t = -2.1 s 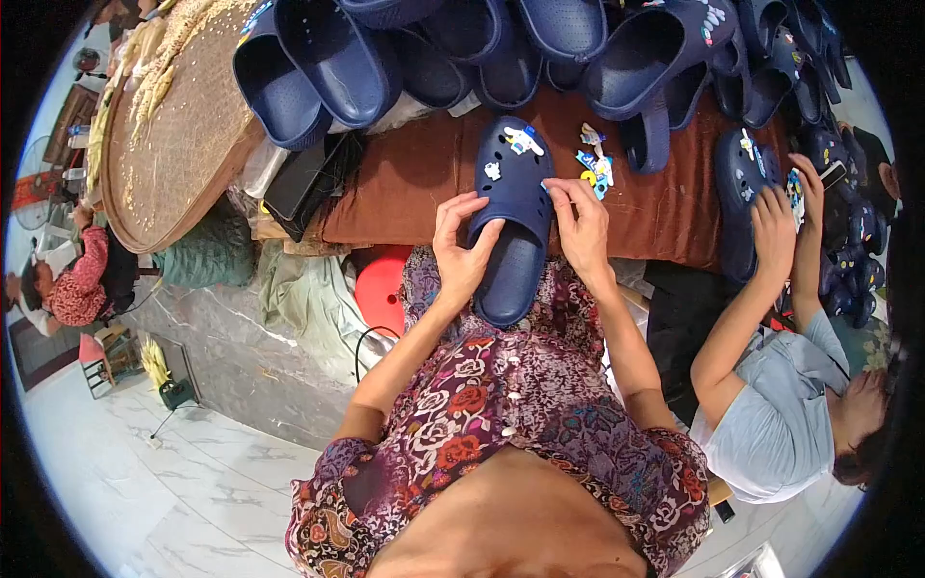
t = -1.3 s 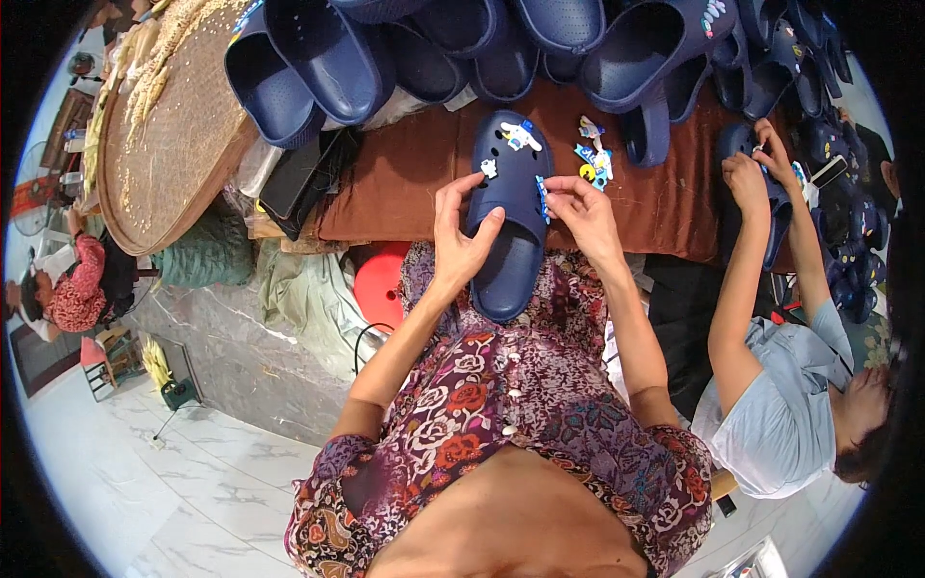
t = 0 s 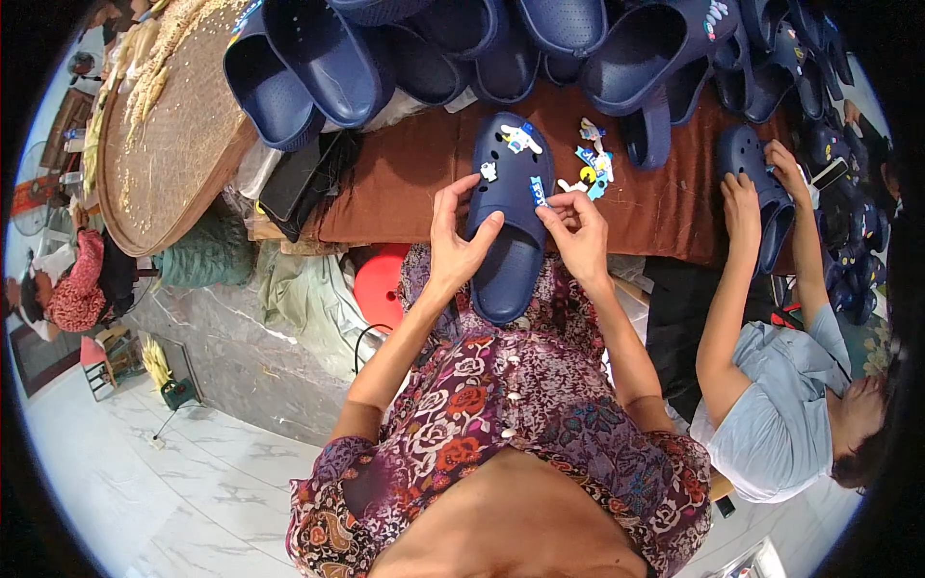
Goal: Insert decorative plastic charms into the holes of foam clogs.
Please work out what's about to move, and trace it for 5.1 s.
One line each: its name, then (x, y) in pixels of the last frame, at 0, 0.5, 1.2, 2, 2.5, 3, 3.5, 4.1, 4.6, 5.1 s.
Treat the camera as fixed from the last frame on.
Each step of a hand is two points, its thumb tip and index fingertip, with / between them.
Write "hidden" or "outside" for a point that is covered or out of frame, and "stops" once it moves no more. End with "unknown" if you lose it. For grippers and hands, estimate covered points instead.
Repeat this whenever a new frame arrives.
round yellow charm: (587, 175) (587, 175) (591, 171) (536, 159) (496, 153) hidden hidden hidden hidden (452, 167)
left hand: (496, 215)/(474, 177) (495, 215)/(474, 180) (476, 198)/(471, 176) (489, 156)/(489, 142) (493, 154)/(491, 143) (488, 155)/(491, 139) (496, 153)/(495, 139) (504, 151)/(482, 123) (486, 147)/(475, 126) (450, 140)/(464, 131)
right hand: (540, 210)/(549, 204) (564, 208)/(561, 202) (592, 183)/(594, 172) (505, 166)/(499, 152) (529, 145)/(535, 127) (518, 144)/(527, 120) (519, 144)/(527, 119) (518, 147)/(527, 126) (534, 155)/(541, 129) (539, 153)/(546, 131)

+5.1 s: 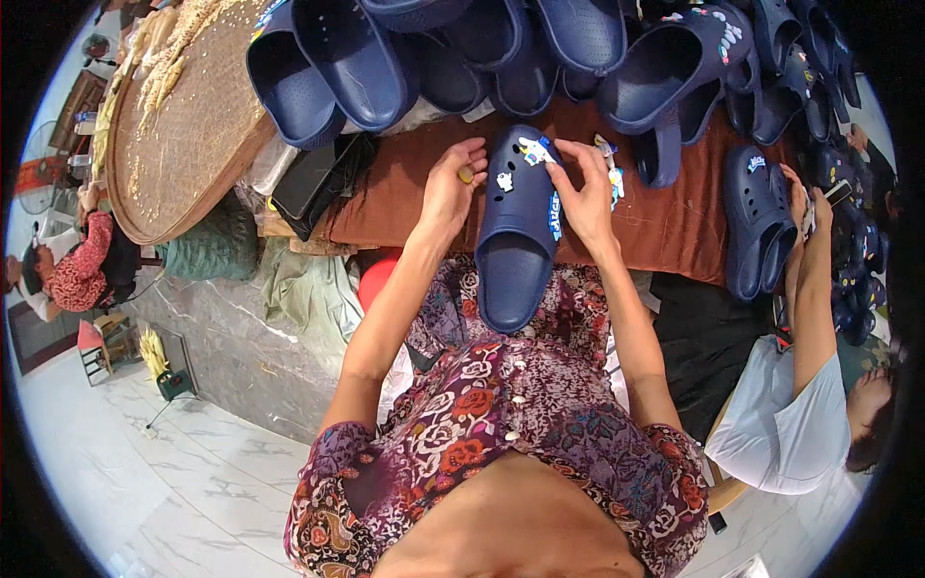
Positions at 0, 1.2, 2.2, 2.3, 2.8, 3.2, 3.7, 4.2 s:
round yellow charm: (465, 175) (488, 186) (499, 200) (499, 200) (502, 204) (497, 203) stops
left hand: (465, 148)/(479, 140) (485, 189)/(483, 183) (496, 208)/(491, 195) (496, 208)/(491, 196) (497, 216)/(501, 202) (488, 210)/(488, 193) (491, 210)/(489, 195) (466, 203)/(472, 195)
right hand: (551, 165)/(559, 144) (547, 187)/(545, 175) (541, 199)/(539, 189) (540, 200)/(538, 189) (540, 198)/(539, 190) (558, 204)/(557, 195) (616, 190)/(621, 177) (601, 193)/(611, 173)

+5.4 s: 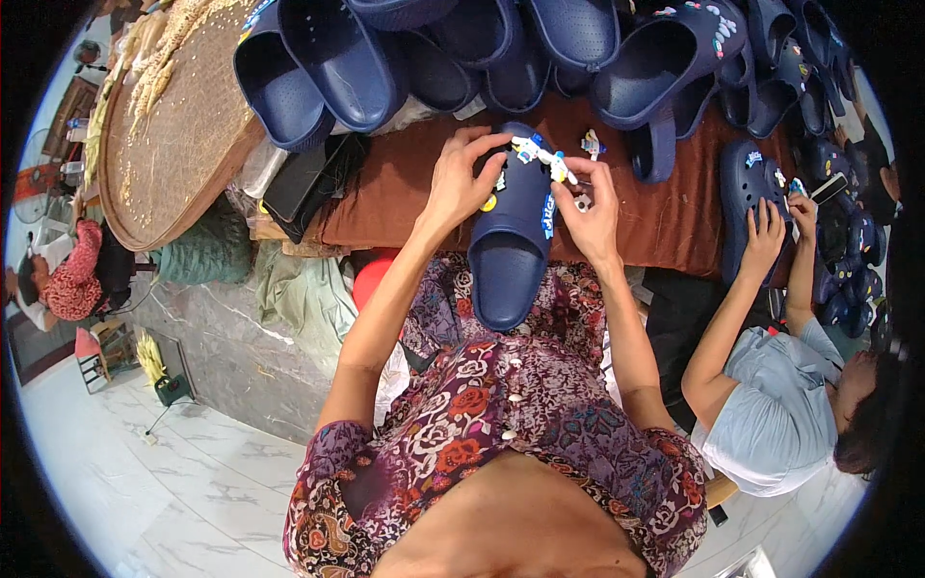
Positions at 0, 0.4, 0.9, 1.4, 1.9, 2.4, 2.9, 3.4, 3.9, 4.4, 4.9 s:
white long-eared character charm: (558, 166) (543, 175) (538, 166) (540, 162) (546, 160) (519, 137) (491, 137) (498, 152) (501, 164) stops
left hand: (503, 158)/(507, 136) (512, 155)/(506, 139) (509, 144)/(496, 122) (511, 142)/(493, 125) (488, 137)/(482, 126) (487, 136)/(487, 125) (476, 135)/(477, 134) (483, 148)/(485, 143) (493, 158)/(495, 152) (495, 159)/(471, 136) (499, 164)/(480, 136)
right hand: (557, 185)/(565, 164) (550, 193)/(553, 174) (548, 182)/(550, 162) (544, 172)/(547, 151) (547, 173)/(553, 153) (521, 143)/(521, 129) (525, 157)/(535, 129) (533, 156)/(521, 132) (511, 164)/(519, 130) (501, 169)/(523, 124) (501, 172)/(519, 124)

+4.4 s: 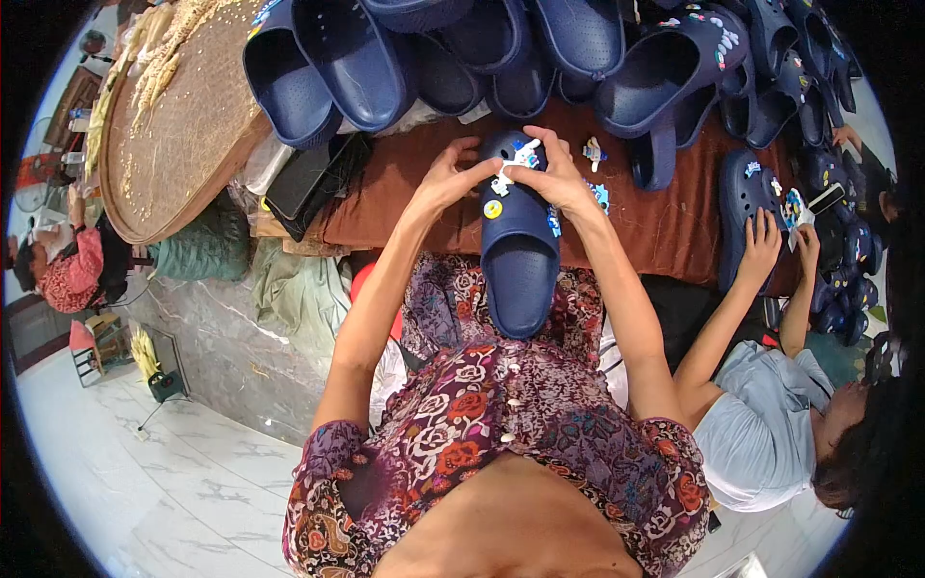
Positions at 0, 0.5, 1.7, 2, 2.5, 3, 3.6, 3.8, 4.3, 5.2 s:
small white figure charm: (500, 186) (500, 186) (498, 186) (498, 186) hidden hidden (477, 187) hidden hidden hidden
left hand: (498, 163)/(475, 140) (502, 168)/(484, 140) (502, 184)/(489, 169) (514, 197)/(480, 175) (504, 188)/(484, 185) (495, 182)/(491, 192) (475, 170)/(479, 188) (451, 170)/(445, 177) (485, 167)/(473, 152) (508, 165)/(481, 133)
right hand: (504, 173)/(527, 130) (503, 176)/(523, 129) (520, 176)/(512, 161) (518, 174)/(513, 162) unknown

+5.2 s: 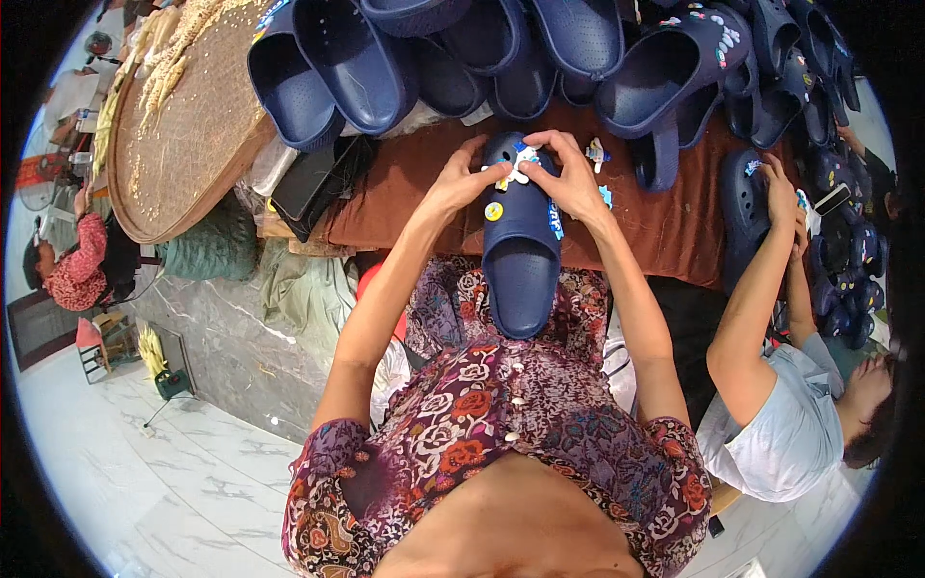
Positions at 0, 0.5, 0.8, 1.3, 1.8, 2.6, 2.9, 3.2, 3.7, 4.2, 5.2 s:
navy foam clog with cartoon charms: (522, 234) (522, 233) (521, 233) (519, 234) (516, 230) (669, 192) (725, 134) (744, 29) (726, 15) stops
navy foam clog with heart charms: (672, 71) (672, 71) (672, 71) (672, 71) (672, 71) (672, 71) (672, 71) (672, 71) (672, 71) (668, 76) (521, 215)
round yellow charm: (493, 211) (493, 211) (493, 211) (493, 211) (487, 208) (702, 171) (770, 107) hidden hidden hidden hidden
white long-eared character charm: (513, 173) (511, 172) (504, 176) (504, 176) (500, 170) (717, 143) (779, 86) hidden hidden hidden hidden
small white figure charm: hidden hidden hidden (449, 185) (451, 186) (468, 182) (472, 188) (470, 194) (471, 188) (465, 187) (454, 163)
left hand: (509, 167)/(483, 135) (511, 167)/(489, 133) (492, 160)/(477, 137) (520, 254)/(476, 173) (459, 193)/(453, 173) (471, 184)/(471, 173) (473, 189)/(473, 179) (474, 197)/(474, 185) (466, 192)/(469, 181) (464, 188)/(468, 178) (454, 168)/(450, 161)
right hand: (523, 165)/(528, 142) (526, 167)/(533, 144) (536, 153)/(541, 135) (544, 164)/(556, 139) (530, 273)/(561, 238) (666, 238)/(684, 225) (729, 181)/(741, 171) (768, 51)/(753, 54) (746, 47)/(750, 50) (655, 84)/(712, 85) (532, 243)/(565, 206)

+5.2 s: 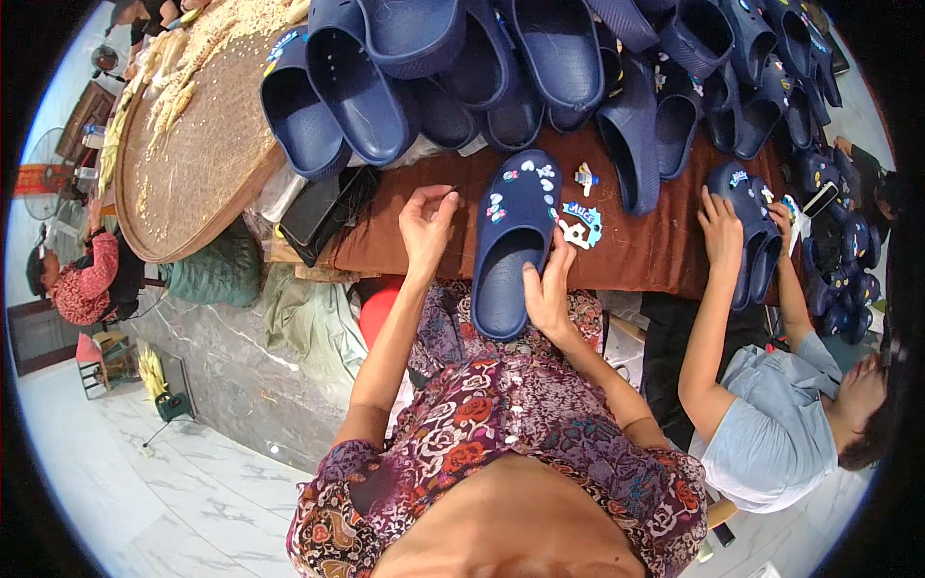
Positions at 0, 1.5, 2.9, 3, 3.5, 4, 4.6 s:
navy foam clog with heart charms: (516, 238) (511, 242) (512, 254) stops
left hand: (452, 196)/(449, 190) (495, 186)/(488, 165) (491, 183)/(488, 172) (487, 179)/(485, 168) (527, 178)/(521, 167) (498, 228)/(468, 236) (492, 228)/(467, 240)
right hand: (528, 265)/(558, 228) (545, 187)/(566, 173) (559, 177)/(561, 171) (565, 181)/(568, 173) (519, 192)/(520, 168) (573, 199)/(581, 182) (531, 216)/(555, 231)

